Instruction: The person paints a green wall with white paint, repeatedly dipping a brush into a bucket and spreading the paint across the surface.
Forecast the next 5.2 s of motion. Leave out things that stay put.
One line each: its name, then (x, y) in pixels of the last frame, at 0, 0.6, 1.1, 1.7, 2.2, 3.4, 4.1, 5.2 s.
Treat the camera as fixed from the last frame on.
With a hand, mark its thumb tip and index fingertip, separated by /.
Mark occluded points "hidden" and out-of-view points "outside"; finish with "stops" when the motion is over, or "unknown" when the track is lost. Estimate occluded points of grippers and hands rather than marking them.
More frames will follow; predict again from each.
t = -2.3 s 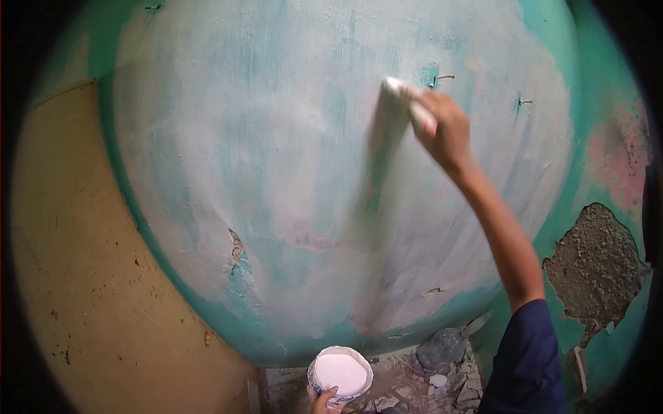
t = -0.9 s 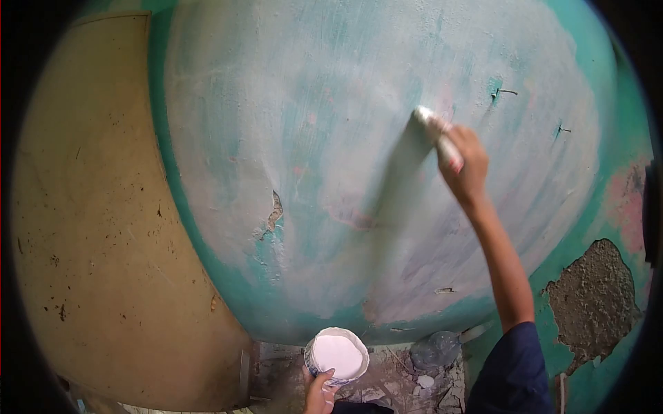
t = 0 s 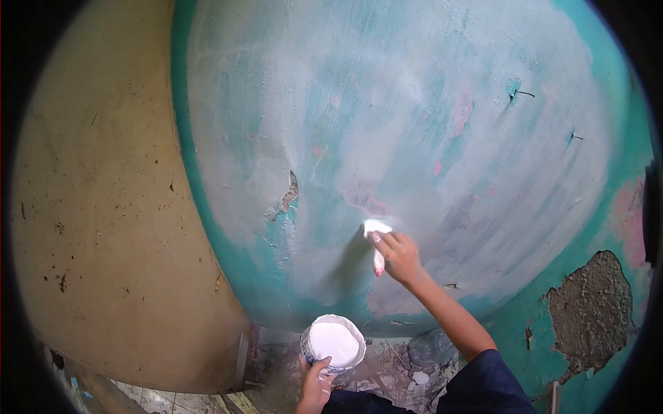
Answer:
paintbrush with red-tipped handle: (377, 240) (383, 209) (406, 152) (353, 258) (372, 318) (413, 306) (329, 272) (326, 165)
small bucket of white paint: (334, 346) (330, 345) (328, 347) (321, 344) (337, 333) (360, 335) (255, 314) (260, 319)
left hand: (327, 363)/(313, 346) (326, 363)/(310, 348) (325, 365)/(308, 350) (319, 361)/(302, 345) (336, 360)/(317, 337) (360, 358)/(339, 341) (248, 337)/(238, 316) (246, 337)/(242, 318)
right hand: (385, 242)/(377, 230) (389, 219)/(383, 200) (409, 167)/(404, 145) (354, 267)/(352, 252) (368, 322)/(371, 309) (413, 301)/(411, 295) (328, 267)/(333, 260) (330, 175)/(321, 152)

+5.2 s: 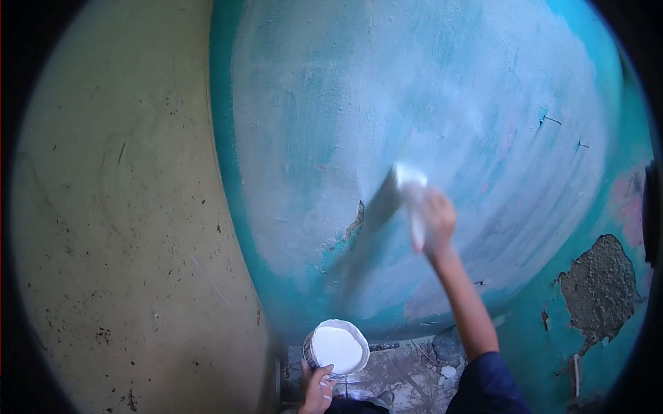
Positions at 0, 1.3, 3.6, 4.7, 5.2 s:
paintbrush with red-tipped handle: (413, 199) (461, 81) hidden hidden hidden
left hand: (328, 371)/(315, 352) (320, 366)/(326, 361) unknown
right hand: (416, 208)/(409, 187) (457, 95)/(452, 77) unknown

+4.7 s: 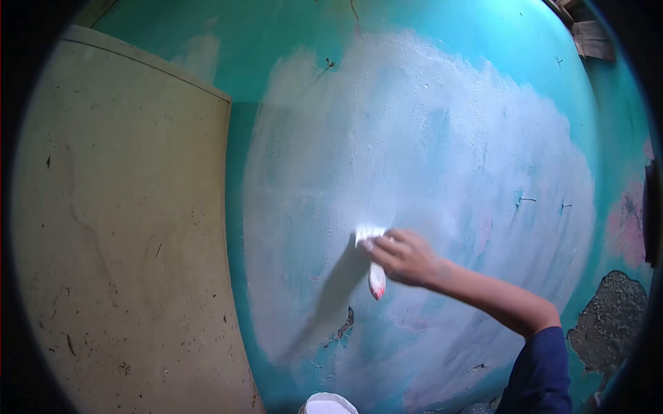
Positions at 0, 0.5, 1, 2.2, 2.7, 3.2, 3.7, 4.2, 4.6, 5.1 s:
paintbrush with red-tipped handle: hidden hidden (379, 261) (370, 344) (394, 306) (360, 379) (352, 388) (371, 354) (357, 379) (357, 389)

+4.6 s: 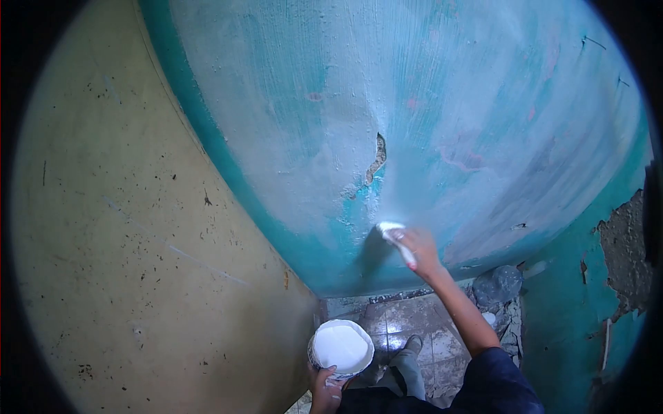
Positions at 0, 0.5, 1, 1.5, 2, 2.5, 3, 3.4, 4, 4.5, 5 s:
paintbrush with red-tipped handle: (397, 239) (397, 252) (449, 283) (479, 296) (527, 287) (557, 291) (556, 286) (564, 275) (592, 242) (604, 194) (624, 172)
small bucket of white paint: (341, 350) (347, 340) (376, 313) (444, 304) (513, 287) (542, 282) (544, 262) (544, 247) (560, 239) stops
left hand: (333, 370)/(320, 351) (340, 362)/(324, 343) (369, 343)/(352, 314) (442, 332)/(423, 304) (515, 311)/(496, 285) (541, 301)/(525, 278) (540, 274)/(532, 255) (537, 252)/(532, 236) (560, 243)/(551, 235) (567, 246)/(557, 243) (565, 252)/(558, 240)
right hand: (401, 247)/(392, 233) (399, 255)/(392, 244) (443, 281)/(445, 273) (474, 300)/(479, 290) (523, 291)/(527, 281) (561, 289)/(557, 285) (560, 283)/(556, 283) (570, 276)/(566, 274) (599, 246)/(595, 244) (608, 201)/(605, 198) (628, 173)/(624, 173)

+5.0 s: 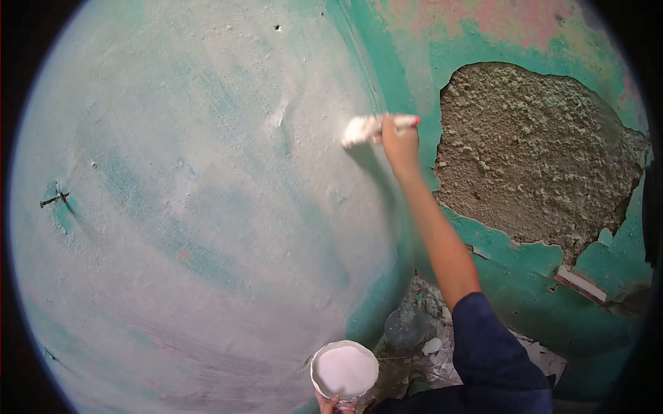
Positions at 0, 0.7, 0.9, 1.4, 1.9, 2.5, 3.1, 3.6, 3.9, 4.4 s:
paintbrush with red-tipped handle: (375, 127) (388, 183) (374, 109) (399, 240) (364, 124) (375, 179) (392, 246) (352, 130) (381, 235) (382, 276)
left hand: (340, 399)/(326, 386) (338, 399)/(333, 389) (340, 400)/(334, 390) (337, 403)/(334, 395) (337, 403)/(338, 394) (336, 408)/(333, 399) (340, 406)/(335, 397) (335, 406)/(333, 398) (335, 407)/(331, 399) (329, 397)/(315, 375)
right hand: (383, 115)/(379, 122) (394, 175)/(398, 180) (381, 104)/(379, 106) (405, 232)/(404, 231) (376, 124)/(369, 125) (380, 174)/(382, 180) (396, 239)/(394, 240) (364, 128)/(356, 128) (391, 230)/(386, 227) (393, 262)/(388, 267)

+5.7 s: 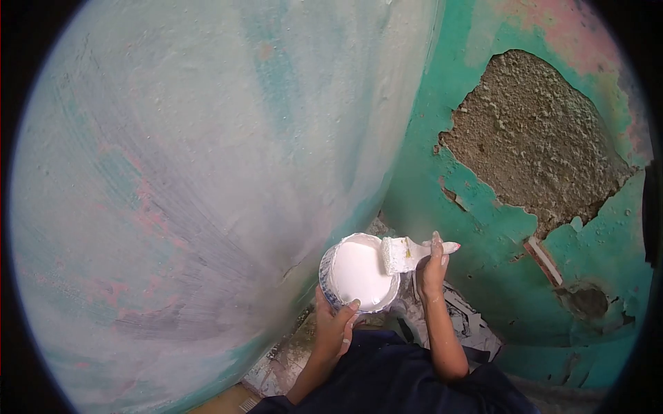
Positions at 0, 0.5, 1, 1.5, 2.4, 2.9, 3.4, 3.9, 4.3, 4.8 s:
paintbrush with red-tipped handle: (413, 253) (454, 211) (422, 98) (406, 123) (413, 90) (388, 169) (423, 55) (380, 183) (420, 44) (377, 187)
small bucket of white paint: (358, 273) (424, 249) (405, 249) (374, 254) (361, 261) (353, 264) (350, 266) (347, 270) stops
left hand: (356, 304)/(336, 278) (426, 277)/(397, 257) (409, 277)/(381, 260) (372, 282)/(349, 263) (354, 287)/(336, 268) (346, 288)/(329, 272) (341, 291)/(324, 273) (337, 294)/(322, 276) (336, 292)/(319, 274) (332, 293)/(317, 274)
right hand: (434, 238)/(429, 235) (466, 202)/(460, 202) (439, 105)/(429, 102) (417, 120)/(413, 122) (424, 86)/(421, 90) (402, 167)/(396, 166) (434, 59)/(429, 60) (391, 175)/(389, 176) (436, 50)/(427, 49) (386, 180)/(385, 182)

